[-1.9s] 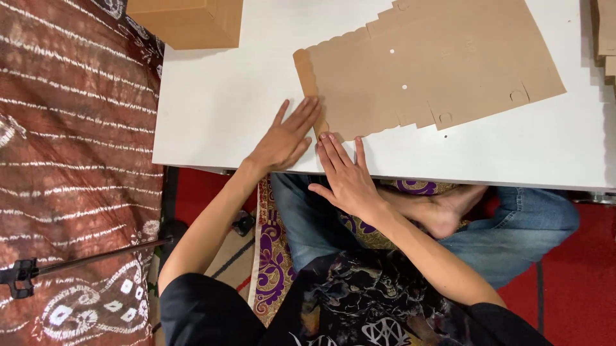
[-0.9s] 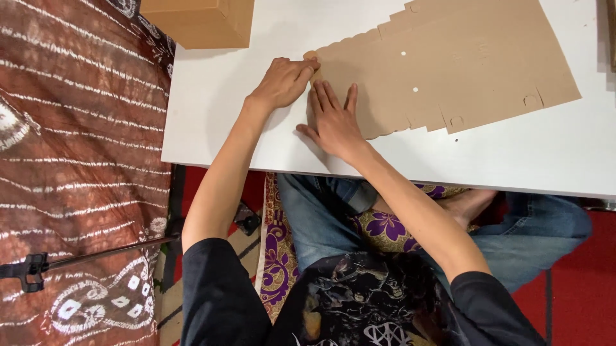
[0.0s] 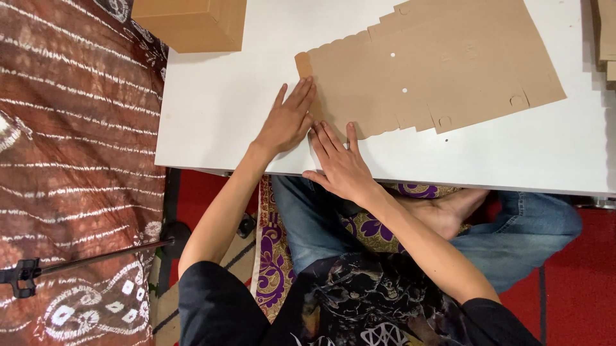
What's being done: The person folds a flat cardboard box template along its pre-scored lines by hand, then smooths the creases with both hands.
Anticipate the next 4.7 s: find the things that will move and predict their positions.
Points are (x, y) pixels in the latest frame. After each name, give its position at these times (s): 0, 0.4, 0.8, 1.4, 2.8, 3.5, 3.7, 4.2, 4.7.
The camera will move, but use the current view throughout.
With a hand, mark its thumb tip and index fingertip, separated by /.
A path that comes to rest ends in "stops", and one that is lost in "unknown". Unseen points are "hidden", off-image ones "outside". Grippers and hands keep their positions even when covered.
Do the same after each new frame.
flat brown cardboard box template: (438, 67) (438, 69) (438, 68) (437, 72) (440, 70) (421, 69) stops
left hand: (310, 115)/(316, 87) (313, 132)/(320, 104) (305, 82)/(310, 65) (306, 62)/(296, 74) (300, 97)/(311, 70) (296, 88)/(308, 66) stops
right hand: (301, 174)/(310, 132) (301, 172)/(311, 133) (303, 172)/(312, 132) (284, 108)/(295, 75) (310, 188)/(319, 144) (314, 130)/(300, 93) (317, 142)/(301, 99) (337, 199)/(312, 154) (312, 133)/(298, 92)

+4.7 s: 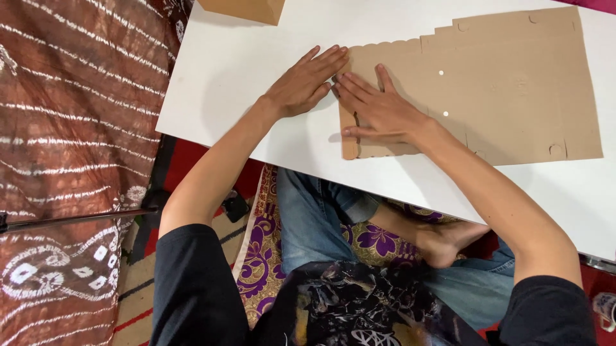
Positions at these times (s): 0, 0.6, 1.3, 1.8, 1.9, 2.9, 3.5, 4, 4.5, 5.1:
flat brown cardboard box template: (472, 91) (476, 92) (489, 97) (487, 95) (487, 93) (486, 95) (490, 97) (488, 96) (481, 90) (479, 89)
left hand: (329, 83)/(349, 57) (328, 81)/(349, 55) (332, 144)/(354, 118) (337, 85)/(353, 65) (336, 83)/(353, 65) (339, 99)/(354, 73) (339, 117)/(354, 91) (328, 83)/(354, 62) (335, 85)/(355, 61) (328, 86)/(352, 60)
right hand: (341, 134)/(334, 85) (340, 204)/(338, 146) (344, 203)/(341, 154) (335, 186)/(342, 141) (331, 173)/(341, 130) (328, 195)/(340, 147) (335, 193)/(342, 147) (336, 197)/(339, 147) (348, 145)/(338, 93) (348, 155)/(339, 95)

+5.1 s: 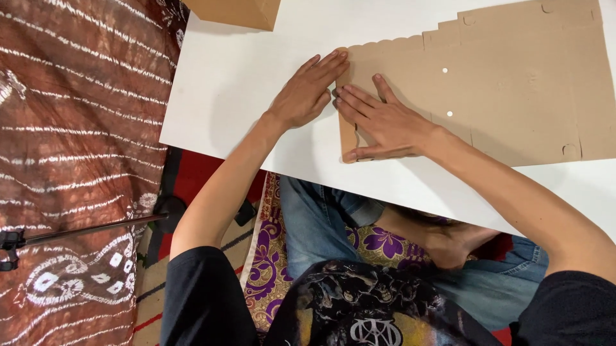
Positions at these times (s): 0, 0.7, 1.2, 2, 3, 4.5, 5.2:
flat brown cardboard box template: (479, 88) (481, 91) (481, 91) (482, 96) (484, 95) (498, 94) (493, 92)
left hand: (324, 90)/(348, 63) (323, 90)/(349, 64) (328, 90)/(347, 62) (321, 90)/(348, 63) (322, 90)/(349, 61) (335, 70)/(352, 52) (348, 42)/(355, 53)
right hand: (345, 160)/(335, 99) (350, 171)/(333, 120) (342, 149)/(334, 91) (359, 197)/(339, 144) (349, 188)/(337, 132) (351, 213)/(341, 158) (342, 132)/(342, 70)

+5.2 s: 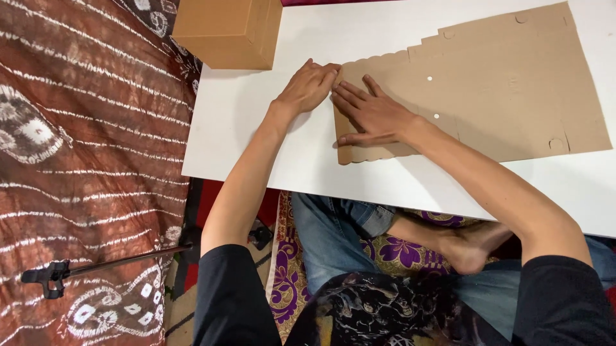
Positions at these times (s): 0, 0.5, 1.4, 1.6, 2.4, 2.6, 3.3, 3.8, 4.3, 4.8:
flat brown cardboard box template: (466, 93) (476, 105) (473, 105) (472, 105) (472, 106) (469, 106) (465, 104) (464, 106) stops
left hand: (331, 69)/(341, 78) (338, 124)/(353, 103) (334, 98)/(345, 83) (335, 97)/(343, 83) (341, 164)/(354, 136) (334, 143)/(345, 116) (332, 95)/(341, 82) (330, 102)/(339, 85) (338, 170)/(350, 144) (340, 125)/(343, 98)
right hand: (336, 145)/(330, 93) (348, 208)/(339, 157) (335, 165)/(330, 124) (328, 163)/(329, 115) (346, 226)/(338, 173) (347, 226)/(338, 173) (322, 159)/(326, 116) (333, 201)/(331, 149) (343, 228)/(338, 174) (343, 228)/(338, 174)

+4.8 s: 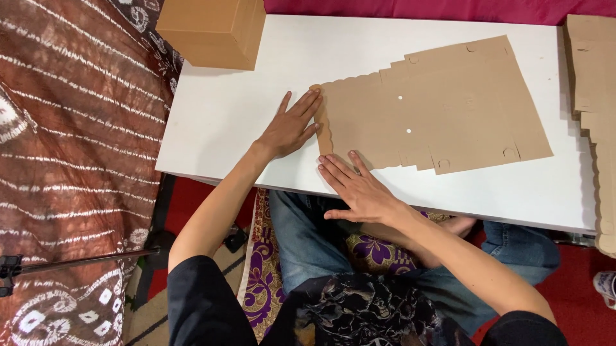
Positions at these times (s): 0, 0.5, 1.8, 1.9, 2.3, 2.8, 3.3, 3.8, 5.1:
flat brown cardboard box template: (433, 110) (428, 96) (430, 100) (430, 100) (429, 100) (430, 99) (433, 103) (433, 101) (428, 100)
left hand: (320, 124)/(323, 99) (311, 95)/(320, 85) (318, 135)/(325, 110) (317, 119)/(322, 95) (323, 90)/(324, 88) (315, 83)/(324, 81) (326, 132)/(329, 105) (319, 145)/(330, 121) (312, 107)/(324, 89)
right hand: (322, 220)/(318, 169) (307, 141)/(315, 106) (321, 210)/(319, 161) (322, 211)/(320, 160) (308, 168)/(316, 131) (298, 154)/(308, 112) (317, 213)/(318, 163) (317, 216)/(317, 165) (319, 163)/(308, 117)

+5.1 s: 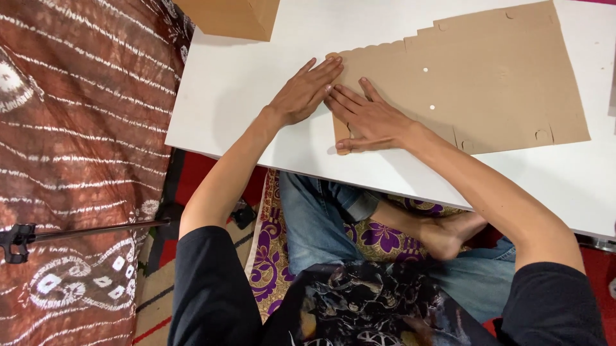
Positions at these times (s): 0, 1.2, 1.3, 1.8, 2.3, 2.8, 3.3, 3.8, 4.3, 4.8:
flat brown cardboard box template: (460, 85) (468, 88) (468, 87) (465, 84) (464, 85) (465, 86) (469, 86) (467, 87) (467, 83) (472, 86)
left hand: (330, 85)/(344, 66) (331, 121)/(343, 98) (332, 106)/(342, 82) (328, 75)/(338, 60) (325, 80)/(337, 61) (334, 111)/(341, 84) (332, 147)/(345, 124) (333, 110)/(336, 82) (330, 95)/(338, 71) (337, 113)/(347, 90)
right hand: (334, 147)/(325, 97) (344, 203)/(335, 151) (344, 204)/(335, 151) (334, 160)/(327, 118) (331, 157)/(327, 106) (340, 207)/(336, 154) (340, 207)/(336, 154) (339, 207)/(334, 153) (321, 142)/(333, 104) (335, 191)/(340, 146)

